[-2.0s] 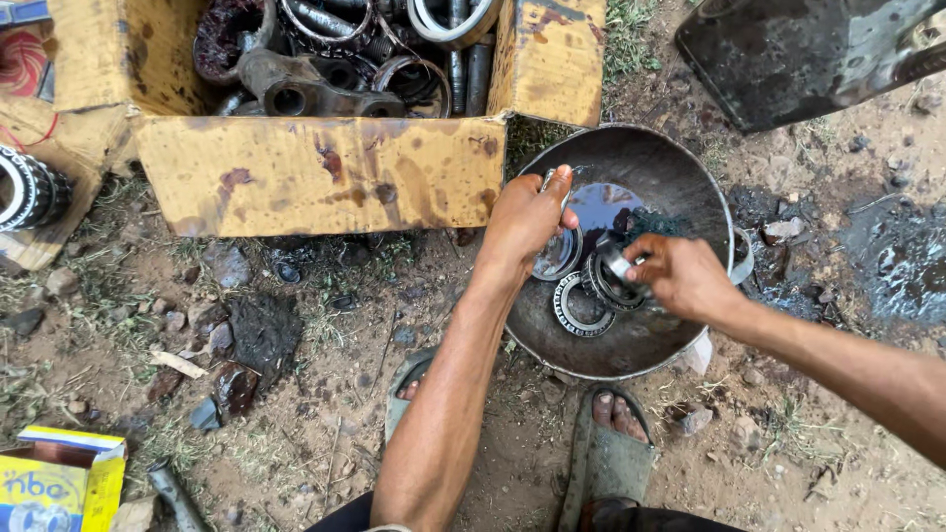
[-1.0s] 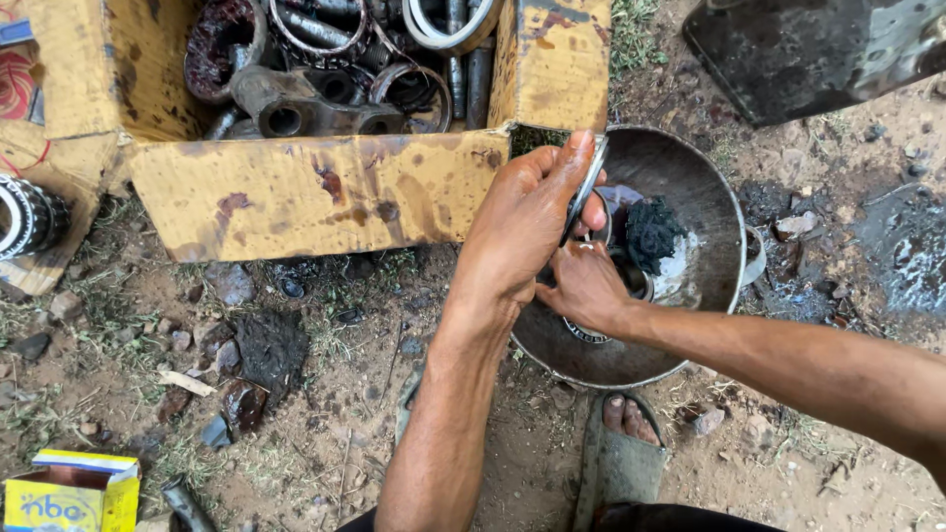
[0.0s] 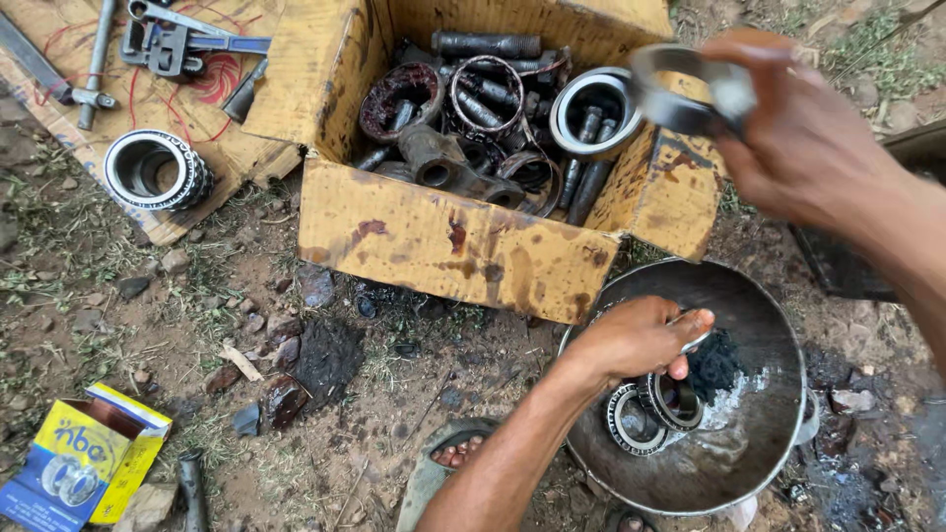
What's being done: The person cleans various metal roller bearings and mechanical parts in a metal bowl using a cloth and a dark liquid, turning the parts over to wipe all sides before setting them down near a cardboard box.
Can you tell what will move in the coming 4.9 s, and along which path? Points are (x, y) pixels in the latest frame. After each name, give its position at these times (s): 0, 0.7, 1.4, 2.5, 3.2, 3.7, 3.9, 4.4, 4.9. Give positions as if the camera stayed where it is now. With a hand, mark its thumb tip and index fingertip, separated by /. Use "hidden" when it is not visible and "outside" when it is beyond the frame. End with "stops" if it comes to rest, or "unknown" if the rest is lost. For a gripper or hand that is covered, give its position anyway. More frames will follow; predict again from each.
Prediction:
large tapered roller bearing: (687, 332) (671, 321) (638, 338) (650, 344) (639, 348) (629, 348) (637, 339) (631, 347) (644, 356)
smooth steel bearing race ring: (687, 92) (526, 153) stops
dark cleaning cloth: (714, 364) (714, 364) hidden (619, 384) (643, 372) (680, 368) (696, 365) (737, 360) (819, 390)
left hand: (714, 315)/(687, 352) (684, 337)/(680, 335) (654, 330)/(658, 341) (661, 331)/(661, 346) (656, 332)/(658, 347) (649, 330)/(649, 349) (644, 329)/(647, 349) (643, 328)/(647, 345) (658, 338)/(660, 356)
right hand: (725, 130)/(717, 35) (730, 313)/(721, 289) (640, 371)/(628, 348) (615, 383)/(616, 362) (621, 377)/(634, 366) (644, 368)/(653, 340) (643, 372)/(632, 342) (728, 376)/(749, 344) (909, 402)/(835, 350)

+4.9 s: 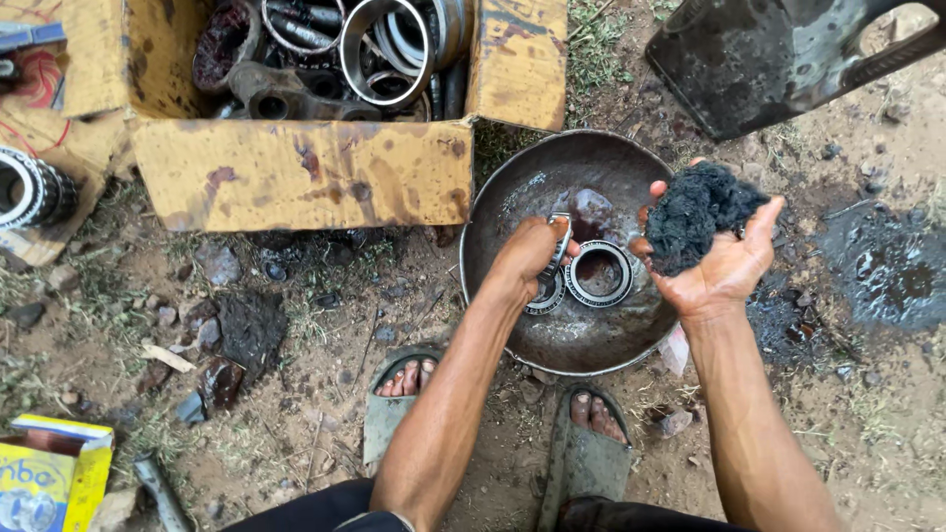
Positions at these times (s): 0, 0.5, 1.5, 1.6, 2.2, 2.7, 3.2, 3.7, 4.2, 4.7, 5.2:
large tapered roller bearing: (559, 241) (592, 238) (630, 216) (628, 214) (620, 214) (614, 210) (614, 214) (616, 218) (617, 219) (606, 230) (612, 247)
dark cleaning cloth: (698, 214) (652, 222) (658, 201) (654, 203) (654, 209) (666, 185) (675, 204) (649, 197) (655, 202) (666, 197) (683, 232)
left hand: (567, 219)/(574, 237) (589, 211)/(614, 224) (619, 193)/(633, 202) (619, 196)/(631, 204) (613, 196)/(624, 206) (605, 190)/(631, 194) (602, 188)/(624, 195) (596, 187)/(621, 200) (598, 183)/(623, 203) (600, 182)/(629, 214) (612, 206)/(638, 236)
right hand: (776, 200)/(705, 172) (671, 168)/(642, 161) (631, 203)/(620, 180) (625, 201)/(616, 185) (643, 188)/(619, 189) (645, 214)/(645, 152) (657, 186)/(655, 181) (621, 174)/(616, 177) (644, 140)/(642, 195) (718, 112)/(656, 170) (658, 217)/(664, 201)

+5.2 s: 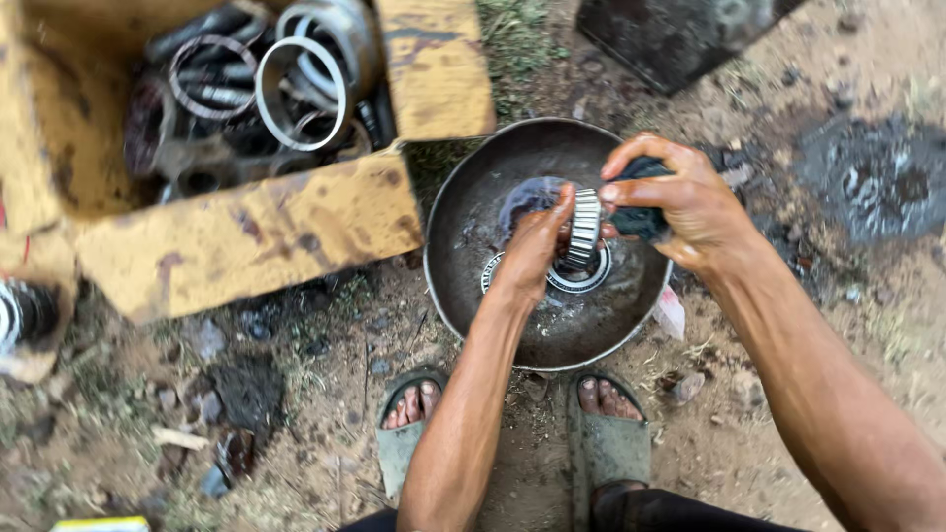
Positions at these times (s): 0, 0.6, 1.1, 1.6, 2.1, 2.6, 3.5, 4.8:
large tapered roller bearing: (582, 229) (580, 245) (572, 237) (599, 248) (613, 230) (565, 231) (570, 220) (616, 210)
dark cleaning cloth: (640, 199) (647, 220) (681, 227) (624, 220) (652, 222) (637, 214) (557, 246) (635, 193)
left hand: (569, 188)/(606, 210) (568, 195)/(578, 210) (573, 192)/(580, 234) (593, 216)/(587, 254) (583, 186)/(602, 204) (556, 196)/(580, 211) (529, 187)/(549, 203) (591, 151)/(603, 220)
right hand: (609, 191)/(613, 173) (603, 172)/(594, 192) (653, 172)/(624, 177) (625, 192)/(605, 197) (670, 189)/(625, 188) (605, 255)/(590, 212) (547, 232)/(534, 252) (598, 227)/(639, 170)

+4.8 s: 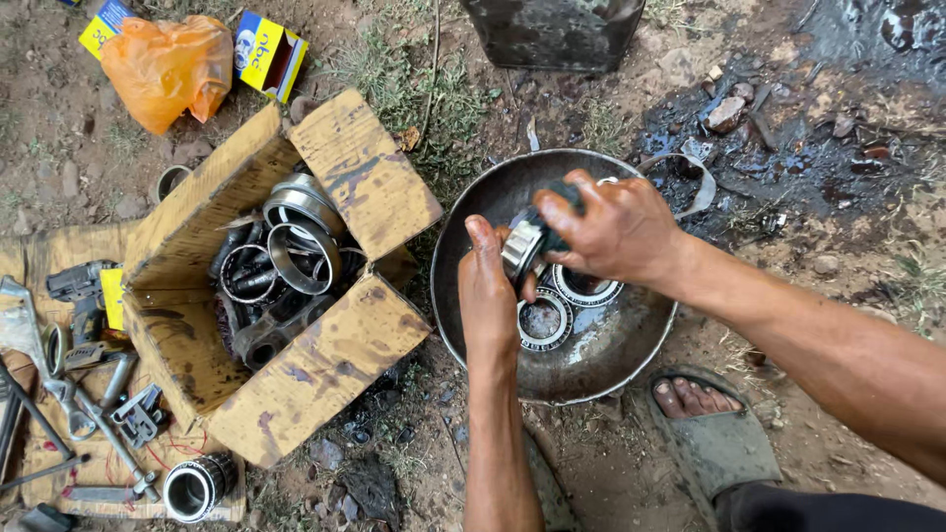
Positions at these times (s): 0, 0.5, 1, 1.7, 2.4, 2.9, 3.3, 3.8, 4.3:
large tapered roller bearing: (525, 248) (507, 266) (516, 266) (542, 257) (522, 270) (527, 268) (542, 261) (517, 257) (530, 254)
dark cleaning cloth: (557, 211) (542, 287) (581, 251) (548, 267) (608, 260) (594, 264) (581, 267) (562, 272) (562, 272)
left hand: (462, 224)/(529, 256) (441, 268)/(479, 277) (450, 246)/(505, 253) (509, 249)/(546, 229) (461, 248)/(524, 208) (471, 246)/(530, 223) (462, 228)/(533, 251) (435, 227)/(534, 242) (457, 217)/(543, 241)
right hand: (547, 254)/(553, 188) (532, 281)/(530, 299) (575, 251)/(560, 192) (517, 304)/(513, 264) (602, 287)/(596, 255) (528, 321)/(515, 209) (555, 300)/(528, 229) (526, 297)/(507, 216) (534, 296)/(534, 210)

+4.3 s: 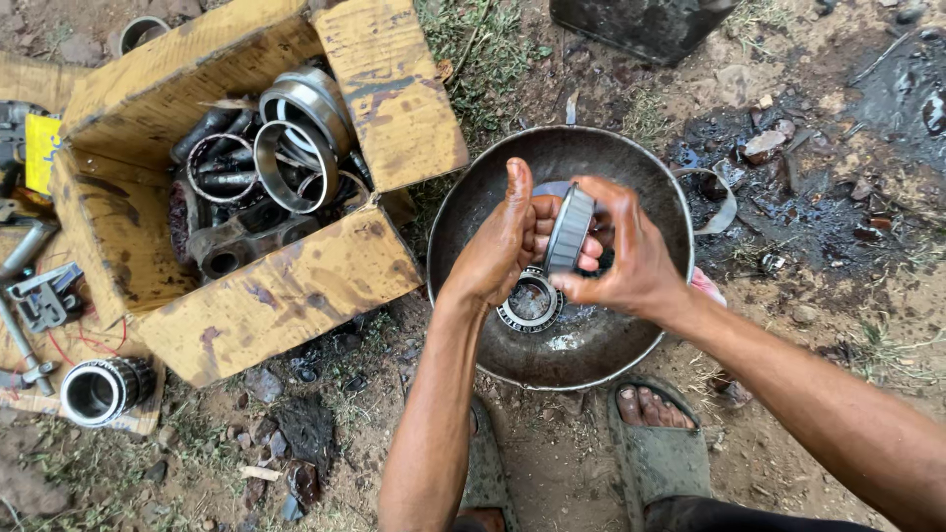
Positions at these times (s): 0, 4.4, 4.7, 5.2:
large tapered roller bearing: (569, 231) (202, 266) (155, 307) (155, 307)
dark cleaning cloth: (606, 259) hidden (613, 184) (737, 194)
small tapered roller bearing: (528, 300) (528, 300) (528, 300) (585, 256)
left hand: (509, 168)/(582, 220) (119, 312)/(110, 308) (91, 340)/(82, 328) (618, 289)/(621, 271)

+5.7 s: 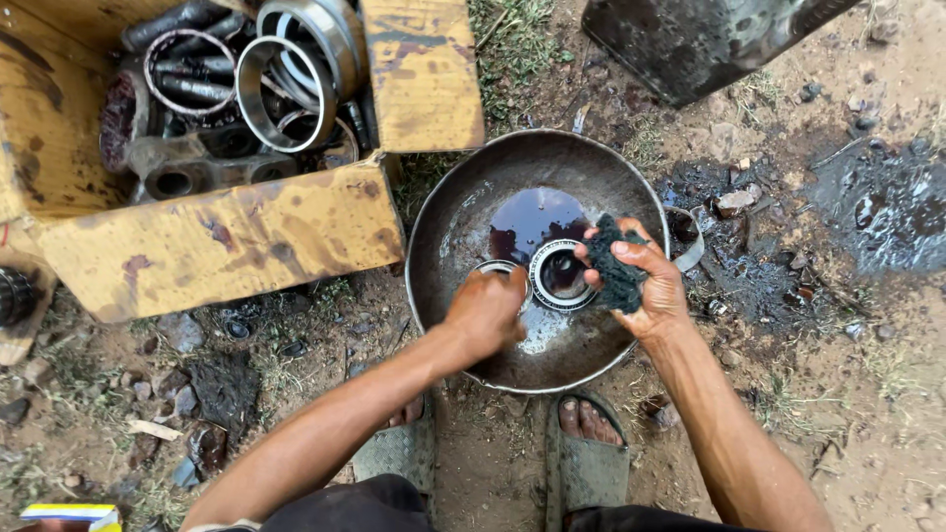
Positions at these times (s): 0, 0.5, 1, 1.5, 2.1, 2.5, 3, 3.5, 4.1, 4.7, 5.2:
dark cleaning cloth: (616, 265) (605, 264) (583, 245) (560, 209) (543, 203) (527, 210) (539, 210) stops
small tapered roller bearing: (500, 284) (538, 270) (544, 256) (530, 280) (514, 285) (520, 284) (518, 278) (525, 282) (537, 274) (533, 290) (544, 283)
left hand: (514, 319)/(509, 288) (518, 232)/(531, 258) (540, 252)/(554, 257) (502, 251)/(524, 295) (495, 253)/(512, 297) (506, 290)/(525, 286) (479, 253)/(530, 280) (489, 249)/(522, 261) (507, 250)/(534, 278) (508, 257)/(536, 279) (514, 259)/(540, 288)
right hand: (617, 248)/(616, 228) (590, 203)/(588, 240) (584, 156)/(577, 228) (563, 227)/(561, 188) (547, 223)/(538, 196) (517, 254)/(536, 201) (564, 244)/(551, 222) (519, 281)/(558, 214) (529, 290)/(565, 219) (544, 257)/(552, 221) (536, 272)/(565, 217)

